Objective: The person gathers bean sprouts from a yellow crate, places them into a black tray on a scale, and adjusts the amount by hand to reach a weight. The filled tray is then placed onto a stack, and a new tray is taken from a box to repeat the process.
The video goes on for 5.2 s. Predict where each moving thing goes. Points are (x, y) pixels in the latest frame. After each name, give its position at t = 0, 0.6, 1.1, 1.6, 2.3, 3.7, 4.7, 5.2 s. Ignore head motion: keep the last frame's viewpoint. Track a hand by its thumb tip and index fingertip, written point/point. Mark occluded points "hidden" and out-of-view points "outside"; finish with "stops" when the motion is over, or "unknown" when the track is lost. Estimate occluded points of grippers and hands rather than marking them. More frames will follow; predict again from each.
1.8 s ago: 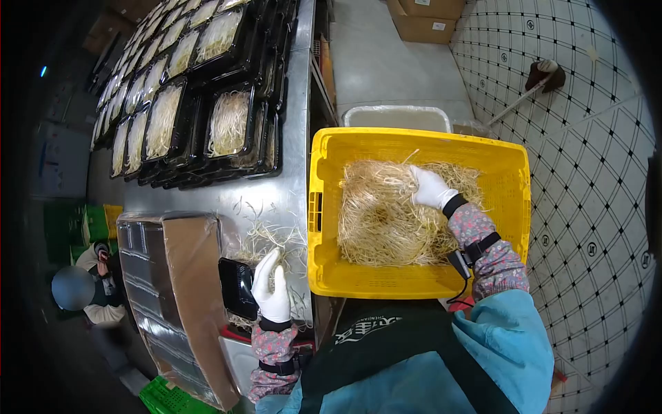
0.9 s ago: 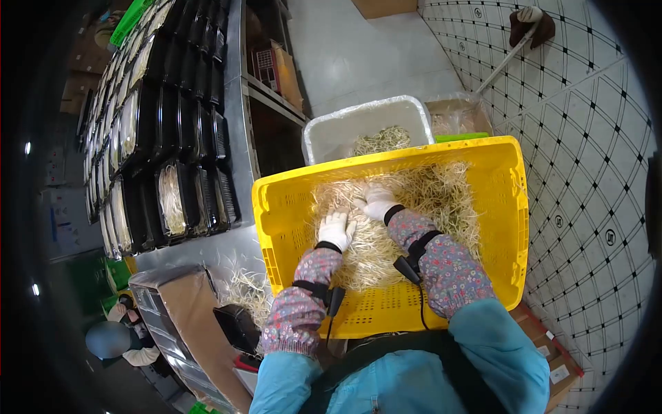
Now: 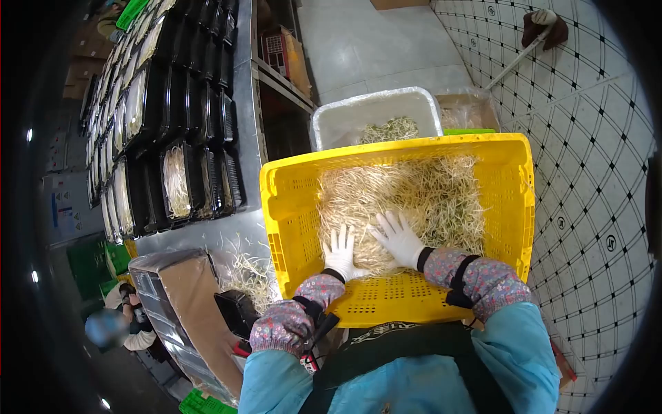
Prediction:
black plastic tray: (237, 312) (237, 312) (237, 312) (237, 312) (237, 312) (239, 304) (221, 391) (262, 392)
bunch of bean sprouts: hidden hidden hidden (385, 217) (365, 216) (340, 236) (279, 360) (261, 394)
left hand: (366, 275)/(350, 230) (354, 253)/(349, 244) (368, 241)/(360, 196) (367, 229)/(363, 221) (348, 253)/(335, 231) (250, 321)/(257, 320) (231, 399)/(211, 399) (267, 402)/(260, 399)
right hand: (390, 254)/(371, 225) (410, 205)/(410, 198) (385, 238)/(368, 189) (407, 213)/(405, 208) (379, 211)/(372, 194) (356, 249)/(344, 213) (236, 378)/(227, 371) (263, 400)/(253, 400)

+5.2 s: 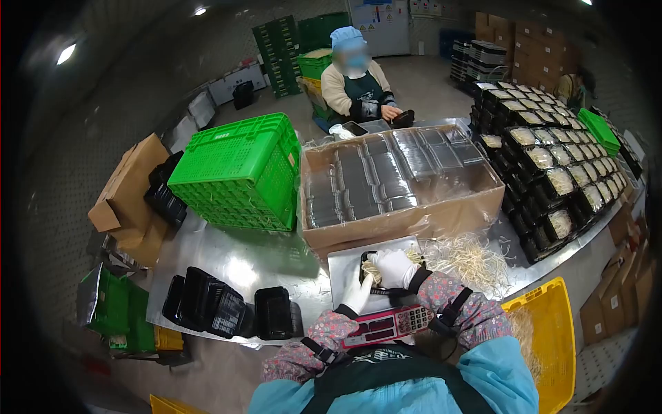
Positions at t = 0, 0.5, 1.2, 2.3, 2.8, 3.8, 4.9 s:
clear plastic lid: hidden hidden hidden hidden hidden (441, 189) (382, 266)
left hand: (370, 277)/(359, 263) (384, 271)/(378, 249) (381, 269)/(377, 254) (370, 282)/(350, 251) (394, 279)/(388, 255) (359, 264)/(350, 253) (352, 260)/(350, 257)
right hand: (381, 275)/(376, 259) (384, 284)/(377, 255) (437, 246)/(437, 245) (469, 228)/(469, 227) (384, 273)/(387, 251) (443, 194)/(444, 194) (405, 245)/(407, 240)

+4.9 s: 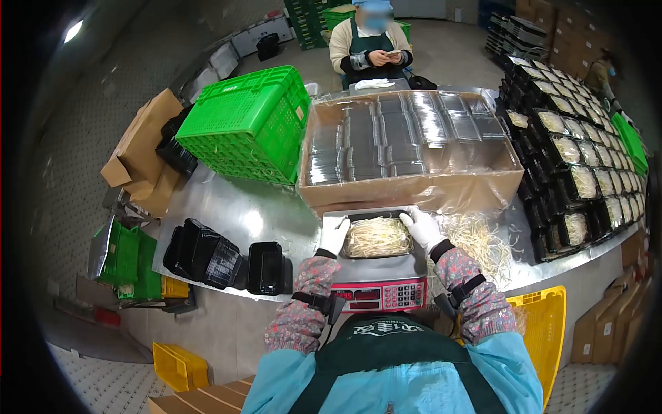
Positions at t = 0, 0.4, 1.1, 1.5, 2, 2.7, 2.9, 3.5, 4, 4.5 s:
black plastic tray: (376, 236) (378, 239) (440, 256) (583, 230) (583, 222) stops
black plastic tray: (265, 267) (265, 267) (265, 267) (265, 267) (265, 267) (265, 267) (262, 267) (250, 252) (467, 229) (481, 230)
bunch of bean sprouts: (376, 237) (378, 240) (440, 257) (583, 229) (585, 221) stops
clear plastic lid: (376, 234) (378, 237) (440, 255) (584, 229) (586, 221) stops
left hand: (347, 223)/(346, 219) (347, 228)/(345, 226) (397, 261)/(394, 255) (421, 232)/(424, 223) (334, 229)/(313, 219) (324, 254)/(305, 239) (286, 280)/(274, 273) (260, 256)/(258, 253) (450, 254)/(461, 246) (468, 247)/(479, 238)
right hand: (403, 215)/(406, 210) (403, 214)/(404, 220) (471, 259)/(475, 234) (589, 246)/(591, 245) (587, 248)/(581, 249) (525, 236)/(522, 229) (428, 234)/(431, 221) (428, 271)/(435, 244) (493, 350)/(510, 345) (490, 363)/(496, 360)

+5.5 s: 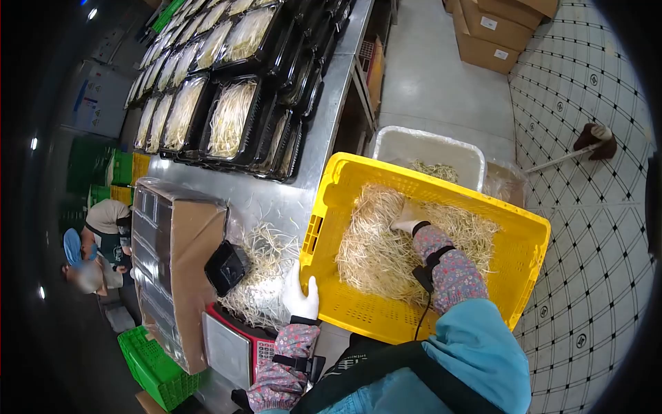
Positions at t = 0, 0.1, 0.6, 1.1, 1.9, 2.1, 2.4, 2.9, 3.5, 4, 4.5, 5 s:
bunch of bean sprouts: hidden hidden hidden hidden hidden hidden hidden hidden hidden hidden (397, 255) (422, 218)
left hand: (311, 279)/(296, 262) (312, 279)/(297, 262) (312, 281)/(296, 263) (313, 282)/(297, 264) (369, 291)/(379, 275) (377, 256)/(378, 246) (395, 246)/(381, 217) (378, 287)/(380, 249) (356, 276)/(359, 266) (366, 266)/(375, 220) (379, 265)/(378, 255) (362, 274)/(368, 265)
right hand: (392, 237)/(405, 219) (393, 234)/(405, 216) (437, 228)/(441, 197) (422, 259)/(429, 218) (413, 290)/(402, 268) (423, 247)/(418, 233) (399, 221)/(404, 206) (407, 277)/(408, 240) (449, 228)/(458, 214) (398, 272)/(387, 220) (414, 254)/(410, 239) (437, 226)/(438, 207)

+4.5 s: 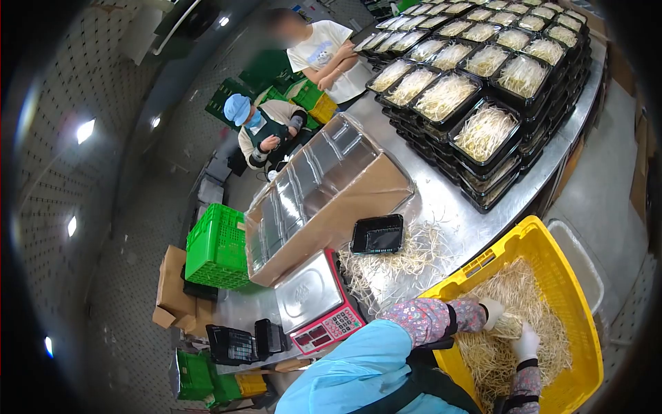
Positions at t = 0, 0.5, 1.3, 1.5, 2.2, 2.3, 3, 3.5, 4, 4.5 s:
black plastic tray: (378, 235) (378, 235) (378, 235) (378, 235) (385, 235) (386, 235) (354, 261) (351, 298) (305, 294) (303, 282)
bunch of bean sprouts: (508, 326) (551, 309) (493, 309) (493, 309) (491, 309) (494, 306) (496, 317) (378, 313) (281, 293) (285, 288)
left hand: (488, 324)/(493, 317) (475, 322)/(484, 318) (383, 283)/(386, 271) (356, 276)/(345, 261) (363, 238)/(363, 239) (363, 240)/(364, 241) (321, 259)/(318, 254) (362, 312)/(348, 291) (288, 295)/(292, 286) (286, 292)/(278, 278)
right hand: (515, 336)/(521, 322) (552, 323)/(562, 309) (465, 346)/(487, 310) (477, 333)/(493, 301) (472, 339)/(497, 303) (479, 334)/(502, 300) (496, 345)/(520, 313) (378, 310)/(382, 287) (285, 293)/(274, 281) (286, 299)/(280, 276)

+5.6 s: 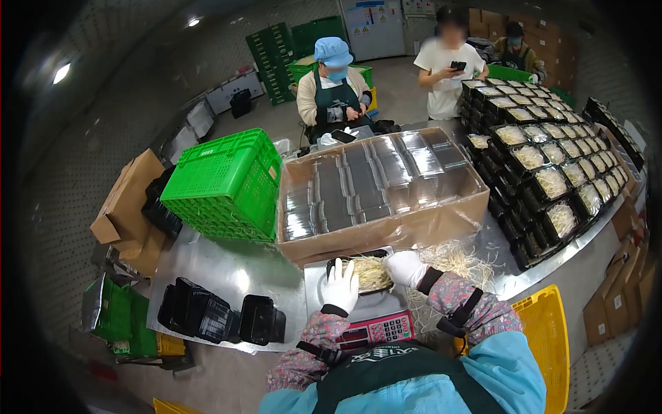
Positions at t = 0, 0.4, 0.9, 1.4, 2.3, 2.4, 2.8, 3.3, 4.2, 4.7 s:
clear plastic lid: hidden hidden hidden hidden hidden hidden hidden hidden (407, 190) (424, 177)
left hand: (355, 278)/(350, 263) (353, 277)/(344, 258) (313, 281)/(295, 262) (378, 286)/(364, 257) (343, 280)/(341, 274) (349, 276)/(348, 265) (375, 286)/(366, 257) (369, 282)/(365, 256) (350, 276)/(342, 258) (290, 276)/(288, 265)
right hand: (390, 269)/(391, 269) (436, 248)/(436, 243) (429, 272)/(435, 237) (390, 271)/(394, 272) (381, 277)/(382, 270) (381, 275)/(384, 272) (413, 258)/(416, 255) (362, 287)/(367, 257) (403, 194)/(402, 174) (431, 163)/(429, 151)

